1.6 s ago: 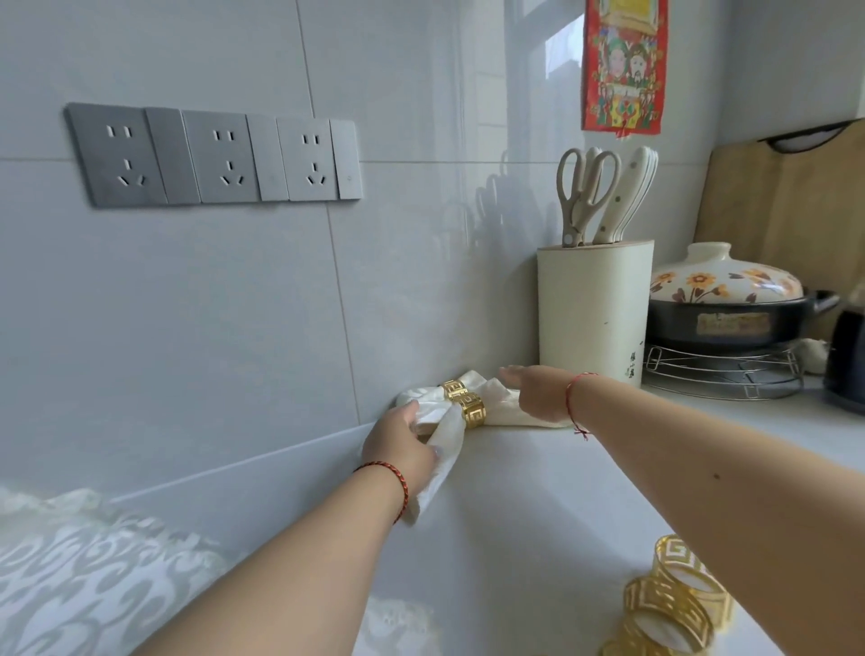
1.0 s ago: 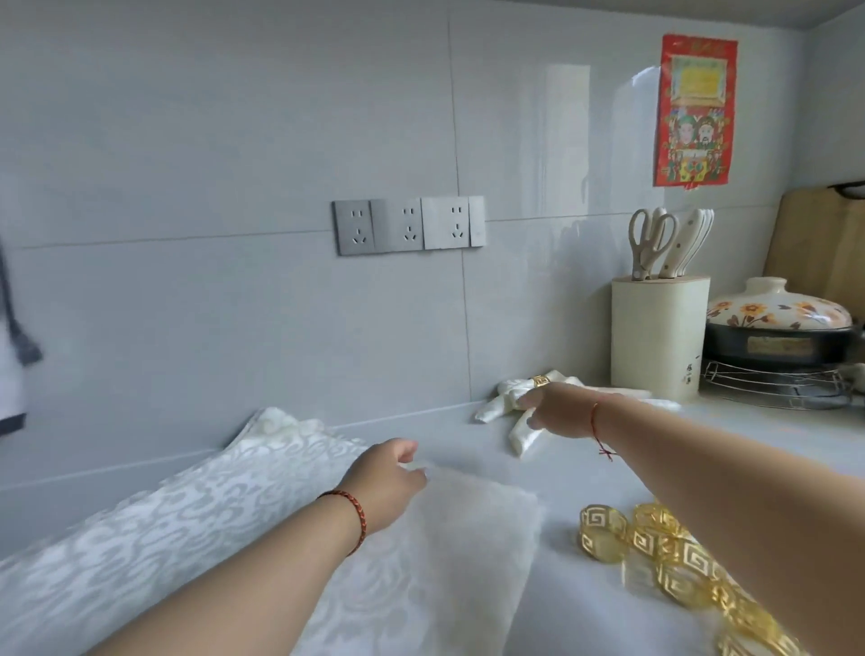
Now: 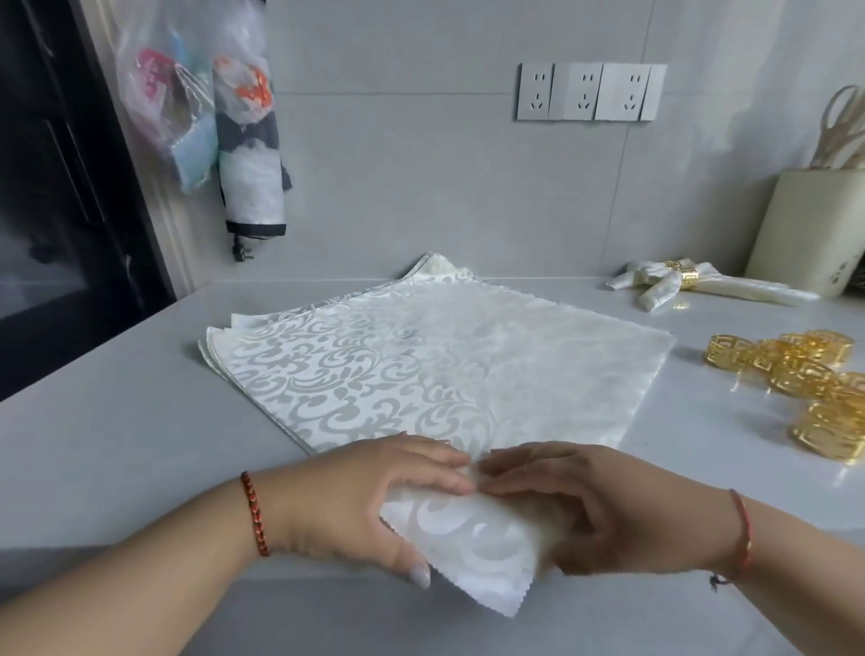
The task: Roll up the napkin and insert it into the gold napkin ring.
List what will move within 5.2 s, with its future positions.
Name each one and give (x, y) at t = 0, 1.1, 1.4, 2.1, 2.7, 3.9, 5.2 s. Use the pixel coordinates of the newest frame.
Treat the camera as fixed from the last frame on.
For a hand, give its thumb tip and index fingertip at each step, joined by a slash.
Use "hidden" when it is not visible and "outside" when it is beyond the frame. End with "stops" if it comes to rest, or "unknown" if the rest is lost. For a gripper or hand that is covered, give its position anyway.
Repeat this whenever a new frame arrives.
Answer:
white patterned napkin: (453, 385) (434, 378) (428, 375) (398, 373) (401, 375) stops

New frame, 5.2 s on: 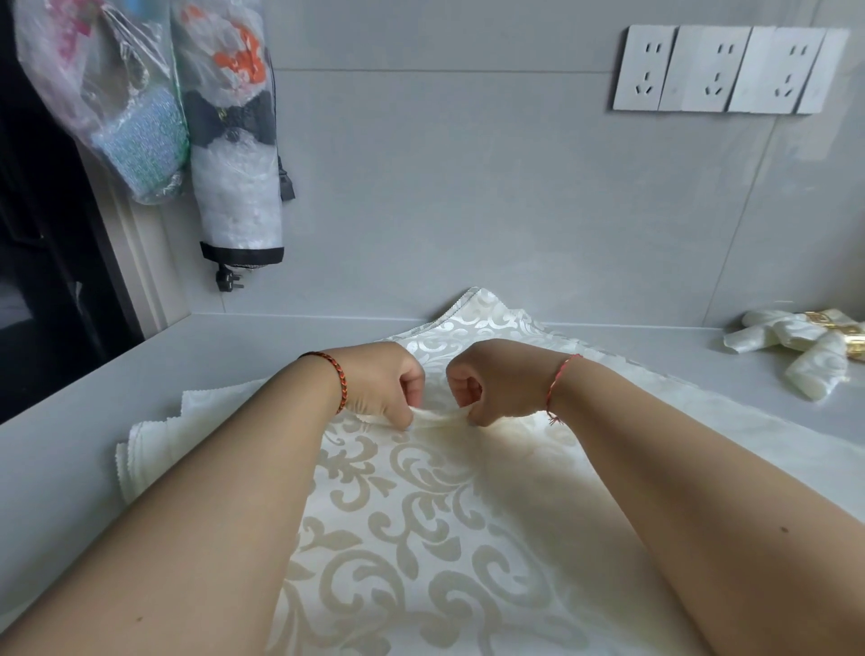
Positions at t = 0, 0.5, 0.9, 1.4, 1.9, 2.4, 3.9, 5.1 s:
white patterned napkin: (439, 514) (443, 518) (445, 517) (441, 517) (442, 530) (441, 512) (461, 566) (473, 604)
left hand: (405, 426)/(413, 414) (425, 441)/(412, 444) (410, 454)/(406, 423) (411, 453)/(403, 429) (409, 446)/(384, 470) (416, 472)/(406, 450) (378, 512)/(402, 529) (411, 553)/(397, 589)
right hand: (475, 415)/(467, 407) (465, 437)/(472, 430) (473, 456)/(478, 431) (475, 445)/(471, 419) (497, 443)/(497, 448) (491, 462)/(487, 440) (560, 498)/(512, 507) (553, 547)/(549, 561)

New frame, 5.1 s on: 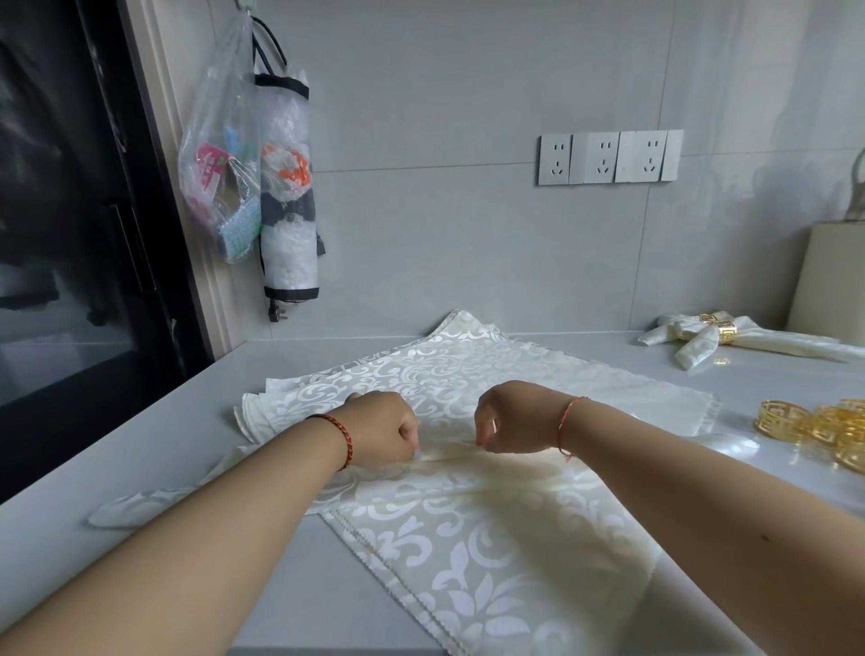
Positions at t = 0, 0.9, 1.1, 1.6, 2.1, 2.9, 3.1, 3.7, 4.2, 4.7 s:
white patterned napkin: (446, 467) (447, 464) (453, 467) (450, 470) (452, 483) (429, 482) (418, 483) (379, 491) (358, 500) (380, 522)
left hand: (412, 442)/(404, 457) (419, 462)/(421, 458) (418, 457)/(414, 463) (419, 471)/(417, 455) (413, 473)/(433, 475) (420, 491)/(447, 474) (402, 466)/(425, 500) (375, 493)/(374, 479) (332, 510)/(328, 483) (345, 518)/(361, 531)
right hand: (490, 437)/(488, 445) (499, 445)/(492, 447) (498, 446)/(484, 457) (488, 458)/(487, 446) (513, 480)/(481, 460) (461, 523)/(446, 478) (420, 552)/(430, 496) (372, 570)/(374, 488) (387, 564)/(370, 491) (428, 575)/(396, 507)

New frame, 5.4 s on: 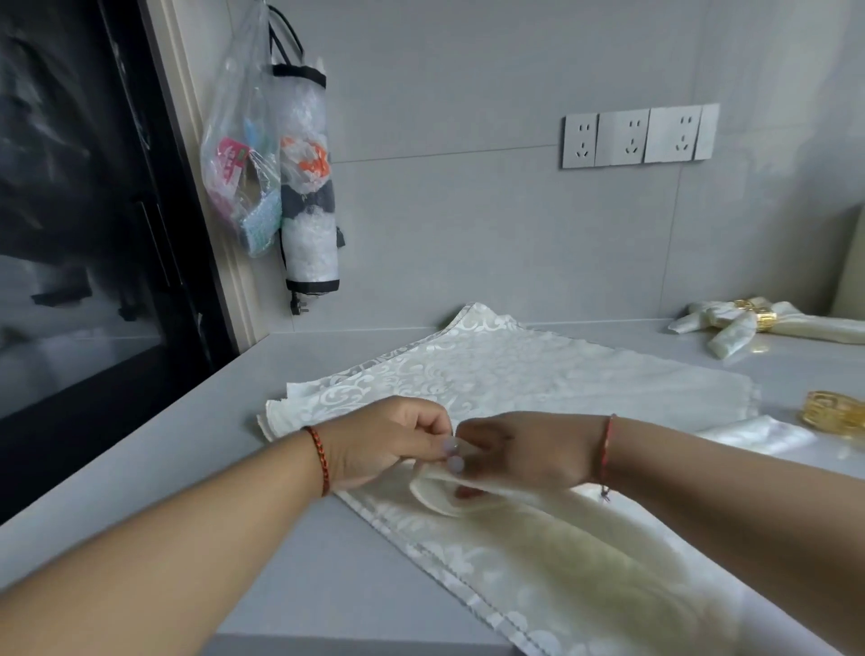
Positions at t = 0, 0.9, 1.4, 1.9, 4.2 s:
white patterned napkin: (507, 494) (566, 487) (590, 495) (609, 502) (559, 502)
left hand: (462, 454)/(448, 458) (502, 462)/(513, 478) (499, 482)/(508, 494) (513, 507)/(537, 476) (485, 479)/(531, 496)
right hand: (439, 463)/(479, 476) (528, 475)/(570, 475) (532, 464)/(565, 475) (561, 487)/(584, 484) (608, 469)/(600, 460)

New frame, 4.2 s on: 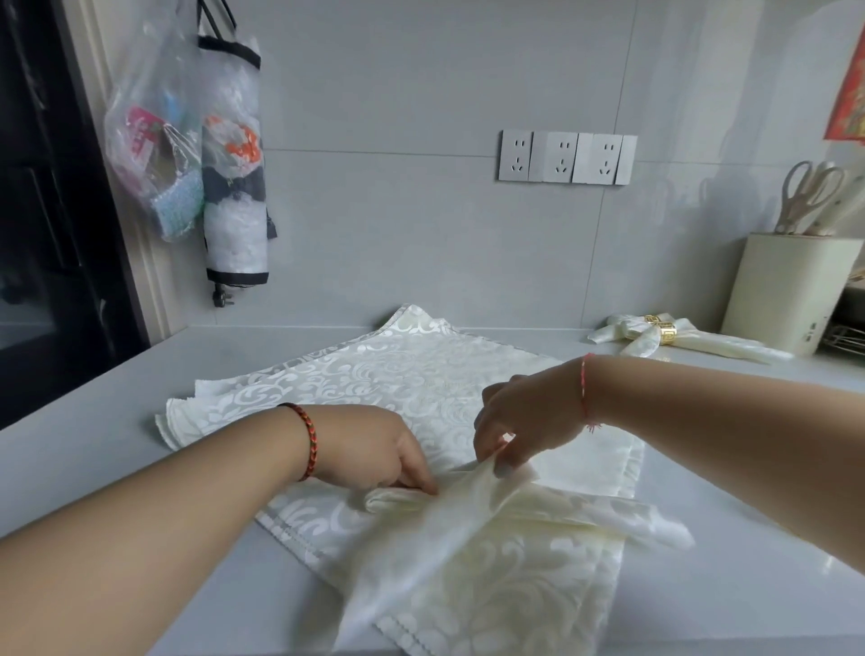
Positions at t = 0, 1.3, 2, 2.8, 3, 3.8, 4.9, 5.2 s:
white patterned napkin: (466, 503) (464, 474) (534, 478) (480, 398) (426, 377) (421, 394) (443, 413) (447, 418)
gold napkin ring: (709, 417) (709, 417) (709, 417) (655, 356) (588, 336) (553, 395) (492, 407) (495, 403)
left hand: (391, 481)/(437, 497) (456, 481)/(465, 446) (544, 474)/(562, 466) (474, 414)/(487, 391) (415, 403)/(429, 373) (411, 413)/(430, 384) (442, 426)/(465, 396) (439, 437)/(479, 403)
right hand: (516, 470)/(511, 462) (480, 451)/(483, 437) (543, 429)/(548, 433) (640, 374)/(638, 351) (583, 361)/(578, 326) (555, 424)/(556, 385) (486, 435)/(505, 404) (489, 426)/(508, 399)

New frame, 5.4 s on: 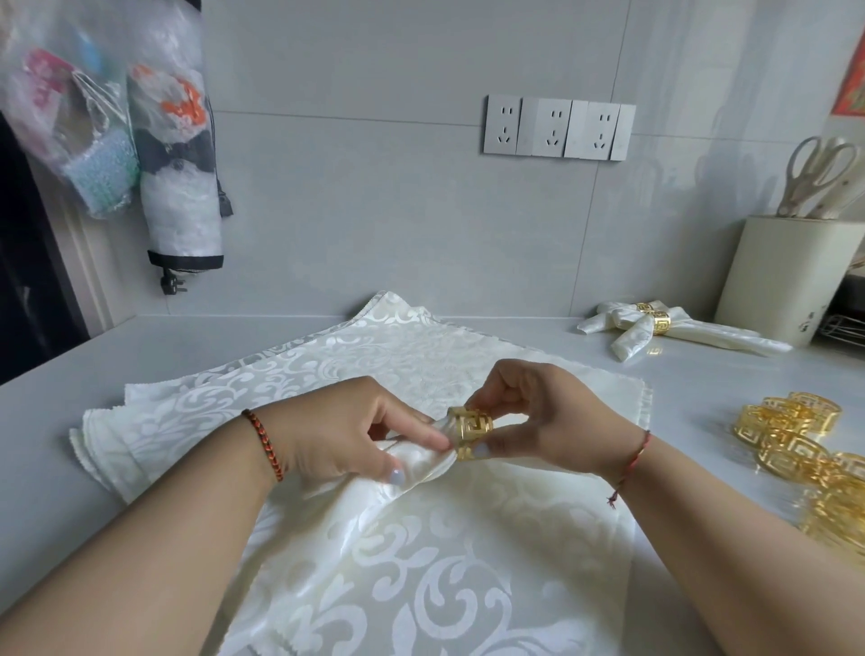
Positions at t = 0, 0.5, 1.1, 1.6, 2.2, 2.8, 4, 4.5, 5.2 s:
white patterned napkin: (422, 457) (421, 458) (429, 444) (427, 427) (432, 456) (441, 428) (554, 320) (699, 329) (667, 336)
gold napkin ring: (469, 433) (461, 426) (456, 429) (425, 425) (440, 455) (451, 426) (593, 303) (723, 319) (686, 327)
left hand: (406, 480)/(458, 451) (423, 465)/(431, 441) (451, 435)/(450, 408) (434, 431)/(425, 415) (424, 442)/(402, 444) (403, 422)/(392, 415) (511, 312)/(502, 321) (663, 317)/(647, 321) (628, 331)/(625, 330)
right hand: (473, 455)/(484, 413) (468, 452)/(467, 403) (460, 406)/(477, 427) (484, 389)/(501, 412) (477, 414)/(484, 414) (491, 393)/(503, 394) (609, 302)/(627, 308) (758, 325)/(753, 323) (716, 323)/(703, 321)

